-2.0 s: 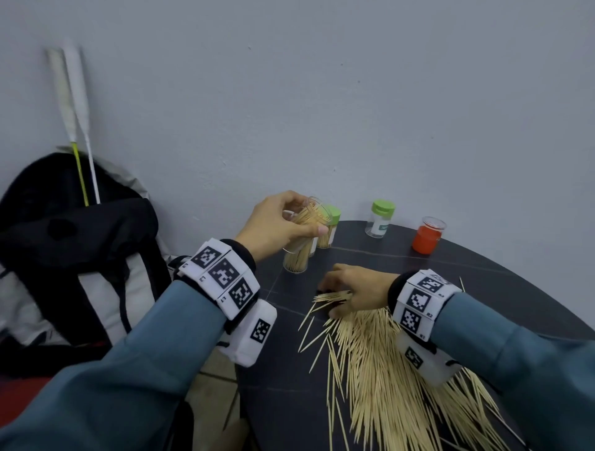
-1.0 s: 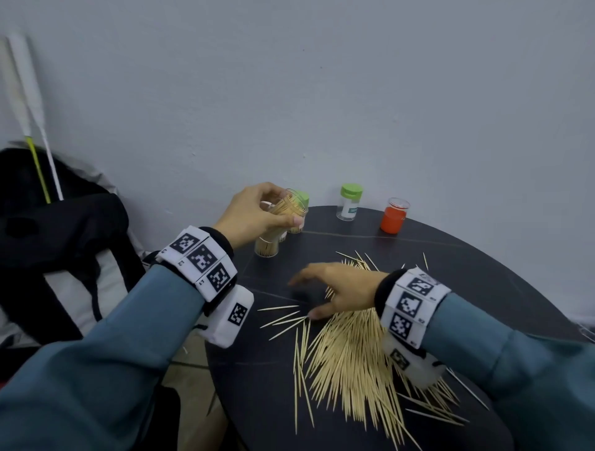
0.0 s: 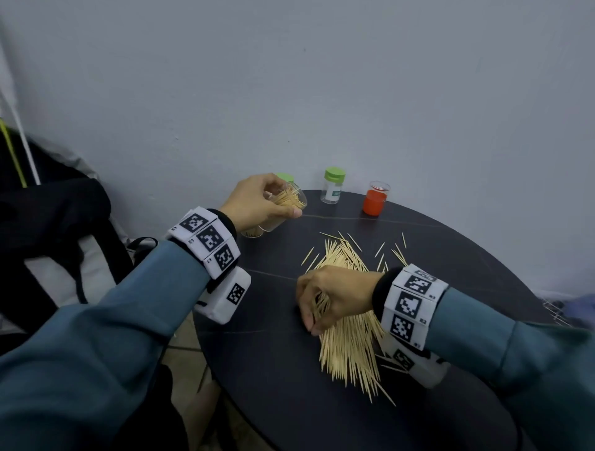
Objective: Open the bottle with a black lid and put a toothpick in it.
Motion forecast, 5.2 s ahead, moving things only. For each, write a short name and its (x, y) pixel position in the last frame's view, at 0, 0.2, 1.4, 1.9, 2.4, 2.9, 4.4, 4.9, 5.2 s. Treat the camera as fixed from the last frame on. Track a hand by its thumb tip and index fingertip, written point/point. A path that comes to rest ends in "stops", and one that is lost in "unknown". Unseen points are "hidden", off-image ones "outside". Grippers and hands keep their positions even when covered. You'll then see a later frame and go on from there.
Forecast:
clear open toothpick bottle: (284, 206) (294, 206) (322, 212) (325, 213) (333, 225) (338, 226) (352, 234) (366, 235) (373, 236)
small bunch of toothpicks: hidden hidden hidden (376, 267) (391, 220) (374, 179) (369, 211) (381, 214) hidden
left hand: (301, 211)/(289, 189) (311, 211)/(299, 189) (342, 216)/(329, 191) (343, 218)/(332, 193) (355, 230)/(347, 205) (357, 227)/(351, 207) (374, 225)/(366, 213) (388, 226)/(380, 209) (398, 231)/(390, 213)
right hand: (310, 333)/(305, 326) (329, 319)/(323, 315) (350, 278)/(358, 273) (375, 262)/(371, 262) (395, 201)/(393, 199) (380, 159)/(372, 159) (386, 181)/(364, 193) (398, 188)/(372, 180) (388, 207)/(377, 195)

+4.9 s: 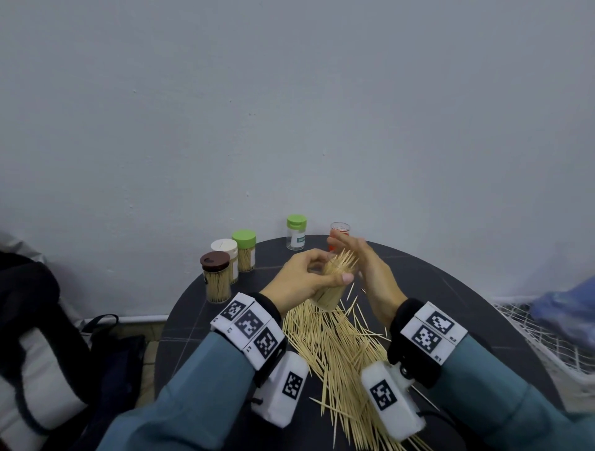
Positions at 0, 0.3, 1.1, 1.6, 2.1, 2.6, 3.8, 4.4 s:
clear open toothpick bottle: (332, 285) (339, 286) (340, 281) (319, 253) (317, 262) (317, 269) (319, 273) (321, 276)
small bunch of toothpicks: hidden hidden hidden hidden hidden hidden (361, 333) (365, 280)
left hand: (350, 274)/(341, 257) (360, 279)/(351, 260) (357, 275)/(342, 256) (333, 246)/(319, 229) (334, 256)/(319, 240) (336, 264)/(320, 247) (337, 270)/(322, 250) (338, 274)/(322, 254)
right hand: (353, 237)/(329, 231) (348, 255)/(336, 243) (363, 257)/(357, 259) (363, 286)/(367, 276) (353, 313)/(356, 308) (334, 330)/(348, 307) (348, 315)/(352, 324) (358, 269)/(356, 267)

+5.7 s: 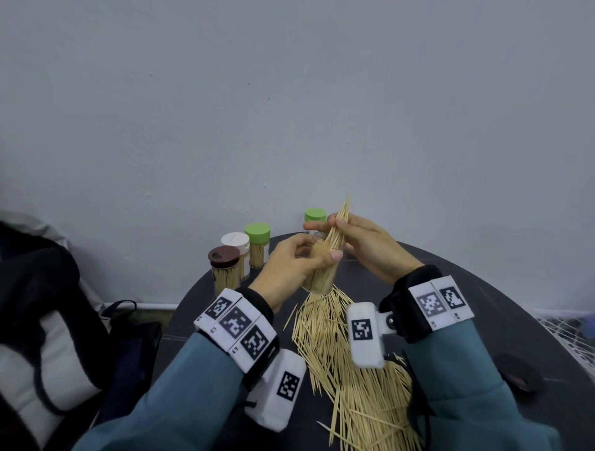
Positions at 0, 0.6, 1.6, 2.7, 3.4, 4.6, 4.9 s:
clear open toothpick bottle: (322, 270) (327, 278) (322, 276) (323, 275) (301, 255) (290, 253) (282, 251)
small bunch of toothpicks: (337, 231) (343, 248) (333, 251) hidden hidden hidden hidden
left hand: (339, 250)/(330, 241) (346, 265)/(339, 250) (341, 261)/(331, 249) (348, 272)/(335, 249) (318, 246)/(298, 227) (309, 248)/(284, 225) (301, 247)/(278, 223)
right hand: (333, 219)/(317, 228) (333, 221)/(315, 237) (328, 233)/(303, 237) (331, 235)/(318, 238) (326, 280)/(324, 265) (297, 317)/(333, 309) (309, 318)/(335, 306)

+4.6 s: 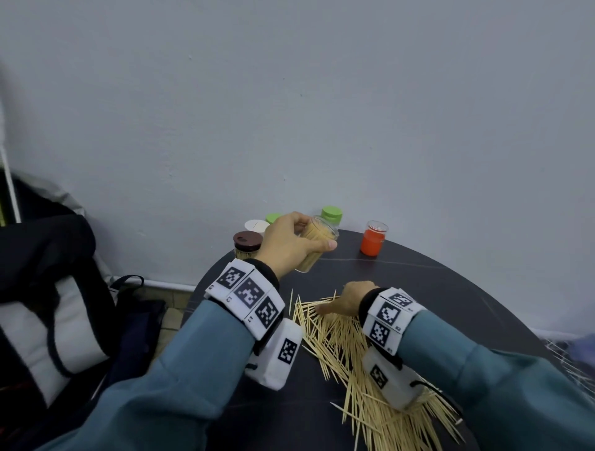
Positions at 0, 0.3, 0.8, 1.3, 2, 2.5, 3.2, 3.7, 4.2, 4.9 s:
clear open toothpick bottle: (314, 245) (307, 241) (305, 243) (311, 247) (322, 260) (338, 278) (344, 274) (350, 284) (347, 277) (344, 271)
small bunch of toothpicks: hidden hidden hidden (368, 309) (384, 317) (403, 240) (365, 238) (371, 253) (364, 251) hidden
left hand: (334, 241)/(310, 217) (328, 239)/(306, 215) (328, 241)/(304, 215) (333, 248)/(310, 220) (344, 263)/(324, 235) (360, 283)/(344, 256) (365, 263)/(354, 249) (375, 276)/(367, 260) (371, 266)/(363, 252) (365, 257)/(356, 248)
right hand: (312, 306)/(344, 303) (323, 309)/(346, 300) (344, 303)/(351, 302) (358, 301)/(356, 301) (382, 305)/(376, 298) (409, 220)/(411, 215) (363, 230)/(342, 229) (379, 221)/(367, 228) (375, 230)/(356, 239) (363, 238)/(347, 222)

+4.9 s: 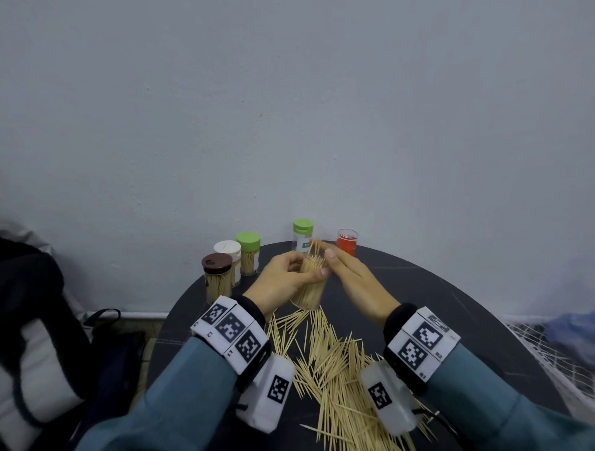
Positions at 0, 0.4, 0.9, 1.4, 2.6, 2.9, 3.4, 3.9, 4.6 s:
clear open toothpick bottle: (311, 284) (307, 281) (305, 283) (310, 280) (305, 286) (302, 285) (293, 283) (285, 281) (289, 283)
left hand: (329, 267)/(321, 259) (323, 266)/(316, 257) (323, 269)/(315, 257) (324, 299)/(317, 261) (324, 302)/(315, 268) (319, 299)/(308, 266) (310, 294)/(297, 262) (304, 291)/(289, 258) (307, 295)/(294, 262)
right hand: (324, 250)/(310, 235) (321, 255)/(310, 230) (319, 263)/(309, 240) (322, 272)/(315, 260) (317, 285)/(323, 281) (313, 271)/(314, 271) (320, 279)/(313, 275) (327, 353)/(303, 342) (338, 358)/(319, 352)

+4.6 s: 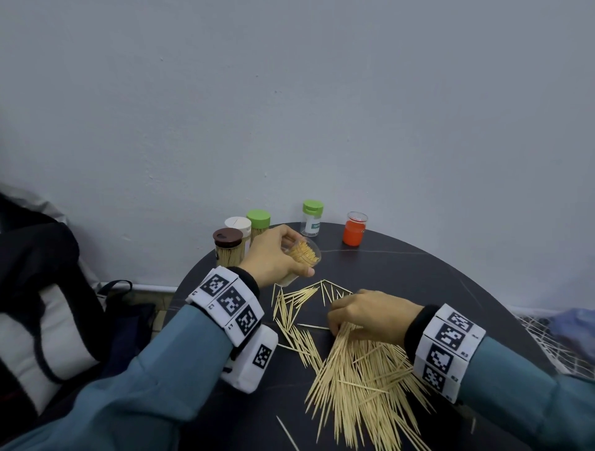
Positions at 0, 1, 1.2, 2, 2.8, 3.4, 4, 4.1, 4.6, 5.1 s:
clear open toothpick bottle: (298, 259) (298, 259) (303, 265) (318, 280) (329, 284) (327, 294) (323, 283) (328, 289) (314, 271) (309, 276)
small bunch of toothpicks: (346, 333) (348, 271) (360, 253) (336, 245) (337, 250) (341, 263) (333, 253) (336, 258) hidden hidden
left hand: (315, 271)/(303, 239) (315, 269)/(303, 239) (320, 275)/(308, 245) (338, 280)/(326, 254) (343, 275)/(335, 260) (343, 287)/(334, 266) (341, 273)/(335, 260) (343, 275)/(339, 264) (328, 258)/(320, 247) (327, 263)/(318, 252)
right hand: (343, 333)/(325, 327) (343, 279)/(345, 283) (356, 242)/(350, 242) (332, 236)/(321, 239) (347, 225)/(330, 229) (350, 226)/(327, 230) (343, 232)/(315, 227) (338, 235)/(313, 230) (336, 239)/(318, 226) (324, 251)/(313, 227)

